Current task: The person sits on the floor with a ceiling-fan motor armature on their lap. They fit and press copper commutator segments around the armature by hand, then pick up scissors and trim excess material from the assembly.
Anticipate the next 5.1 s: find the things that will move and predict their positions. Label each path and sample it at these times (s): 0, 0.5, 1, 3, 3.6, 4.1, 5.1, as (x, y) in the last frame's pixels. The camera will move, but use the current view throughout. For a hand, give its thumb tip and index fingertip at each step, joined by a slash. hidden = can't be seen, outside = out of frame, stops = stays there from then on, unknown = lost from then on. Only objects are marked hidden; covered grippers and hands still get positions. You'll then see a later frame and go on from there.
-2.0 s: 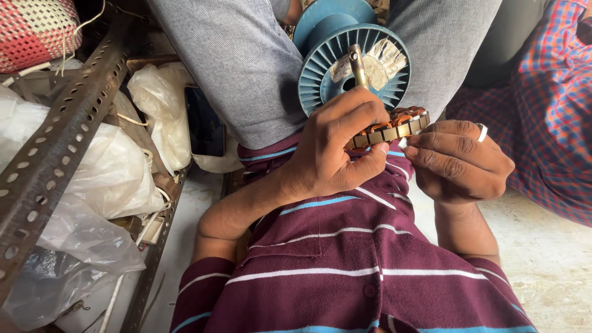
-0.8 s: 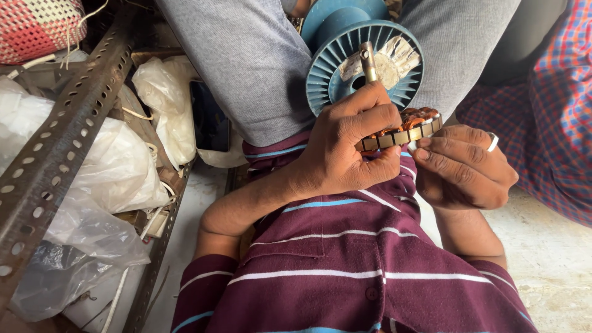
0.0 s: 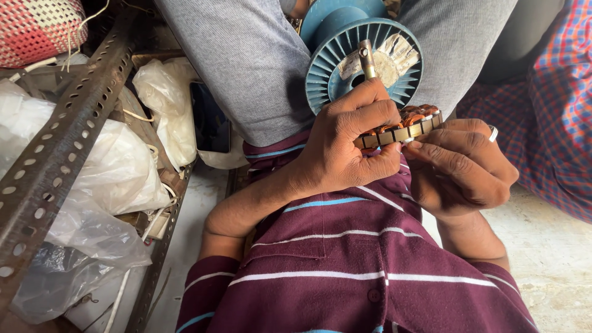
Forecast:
copper-wound fan armature with shaft: (393, 127) (396, 132) (388, 134) (406, 149) (391, 132) (381, 133) (393, 138)
left hand: (395, 142)/(391, 129) (404, 154)/(391, 130) (406, 136)/(385, 120) (435, 169)/(420, 143) (434, 150)/(418, 125) (428, 147)/(409, 122) (439, 149)/(415, 122)
right hand: (404, 148)/(418, 141) (416, 153)/(445, 130) (413, 150)/(471, 126) outside outside outside outside

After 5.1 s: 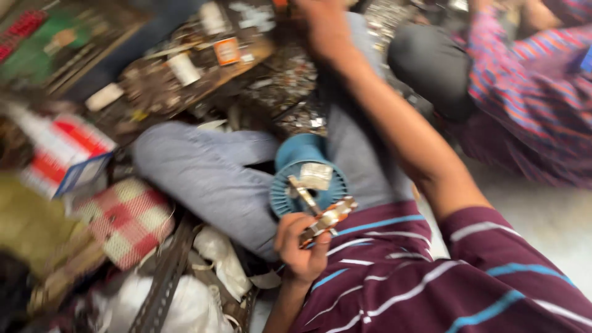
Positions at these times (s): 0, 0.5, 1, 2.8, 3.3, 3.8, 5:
copper-wound fan armature with shaft: (327, 221) (340, 213) (333, 234) stops
orange-handled scissors: (280, 4) hidden hidden hidden hidden hidden (285, 98)
left hand: (325, 233)/(308, 220) (335, 239)/(317, 214) (277, 264)/(276, 220) unknown

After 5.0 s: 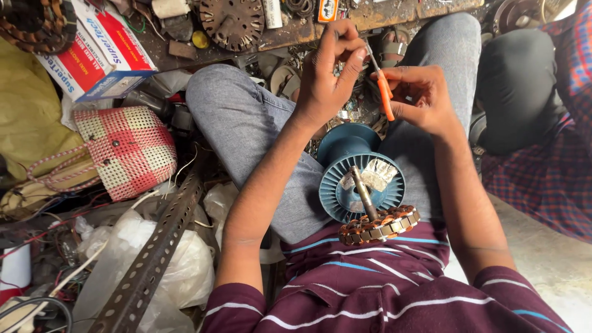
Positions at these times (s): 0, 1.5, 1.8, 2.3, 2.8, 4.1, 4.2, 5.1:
copper-wound fan armature with shaft: (379, 225) (379, 225) (379, 225) (369, 228) (362, 226) stops
small white insulation strip: (364, 48) (337, 230) (352, 236) (376, 246) (377, 237) (369, 238) stops
left hand: (363, 51)/(355, 33) (335, 229)/(325, 226) (370, 276)/(363, 272) (361, 253)/(343, 234) (364, 253)/(349, 225) (361, 239)/(353, 231) (362, 240)/(355, 230) (366, 247)/(356, 224)

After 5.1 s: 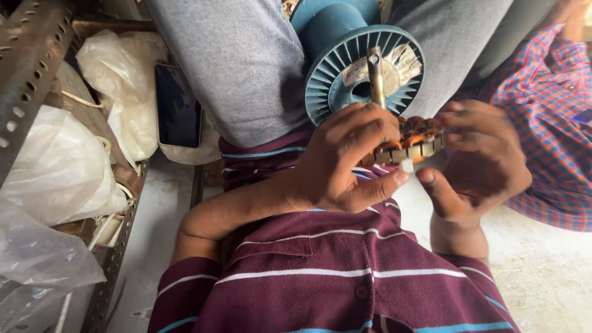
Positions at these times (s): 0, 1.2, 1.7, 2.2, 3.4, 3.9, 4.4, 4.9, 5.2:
copper-wound fan armature with shaft: (393, 142) (393, 132) (416, 172) (423, 180) stops
orange-handled scissors: hidden hidden hidden hidden outside outside (473, 268) (464, 249) (458, 238)
small white insulation strip: hidden hidden hidden hidden hidden hidden (460, 239) (473, 239) (476, 238)
left hand: (403, 177)/(395, 139) (419, 155)/(408, 139) (446, 210)/(428, 164) (466, 136)/(434, 73) (413, 86)/(392, 96) (452, 176)/(432, 171) (469, 248)/(454, 229) (482, 251)/(462, 226) (485, 250)/(470, 225)
right hand: (417, 166)/(446, 141) (434, 159)/(468, 138) outside unknown

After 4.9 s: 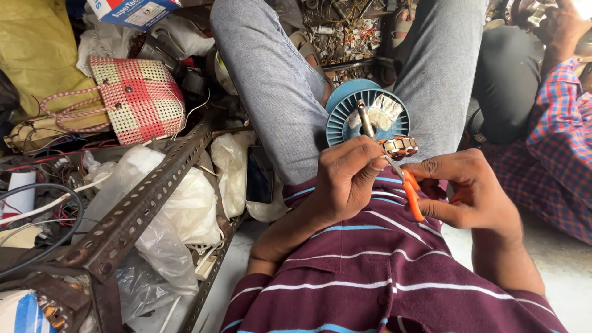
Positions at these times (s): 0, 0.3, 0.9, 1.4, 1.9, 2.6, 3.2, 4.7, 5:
copper-wound fan armature with shaft: (385, 149) (385, 149) (385, 149) (385, 149) (385, 149) (385, 149) (385, 149) (361, 150) (354, 148)
orange-handled scissors: (406, 181) (406, 179) (415, 180) (416, 182) (438, 83) (427, 87) stops
small white insulation strip: (386, 156) (388, 156) (387, 155) (389, 157) (376, 172) hidden hidden (367, 157) (370, 163)
left hand: (386, 157)/(383, 155) (389, 157)/(387, 153) (383, 157)/(381, 177) (384, 157)/(378, 183) (376, 167)/(365, 165) (383, 208)/(372, 197) (373, 206)/(363, 188) (369, 175)/(369, 165) (364, 174)/(359, 157)
right hand: (417, 207)/(407, 167) (418, 203)/(404, 168) (429, 203)/(416, 172) (434, 205)/(417, 174) (440, 98)/(448, 91) (380, 215)/(392, 199) (382, 192)/(387, 190) (368, 158)/(368, 159) (375, 164)/(380, 162)

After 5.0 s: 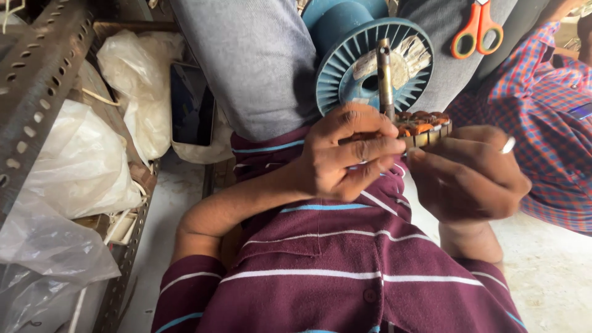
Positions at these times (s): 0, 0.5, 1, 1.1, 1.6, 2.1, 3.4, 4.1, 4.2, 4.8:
copper-wound fan armature with shaft: (400, 129) (398, 137) (392, 140) (392, 143) (390, 143) (397, 135) (403, 173) stops
orange-handled scissors: (479, 17) (479, 17) (479, 17) (479, 17) (479, 17) (479, 17) (479, 17) (479, 17) (479, 17) (505, 57)
small white insulation strip: (410, 151) (412, 165) (410, 161) (409, 160) (407, 156) (413, 145) hidden hidden hidden hidden
small white insulation strip: hidden hidden hidden hidden hidden hidden hidden (519, 116) (513, 120) (453, 241)
left hand: (394, 163)/(403, 144) (413, 177)/(412, 122) (402, 165)/(410, 149) (400, 168)/(411, 154) (394, 165)/(412, 164) (408, 166)/(412, 153) (442, 158)/(420, 117) (528, 114)/(508, 109) (515, 111)/(496, 111) (451, 242)/(442, 227)
right hand: (409, 148)/(420, 149) (422, 171)/(464, 148) (416, 177)/(495, 148) (413, 183)/(487, 158) (413, 176)/(485, 157) (429, 158)/(484, 141) unknown

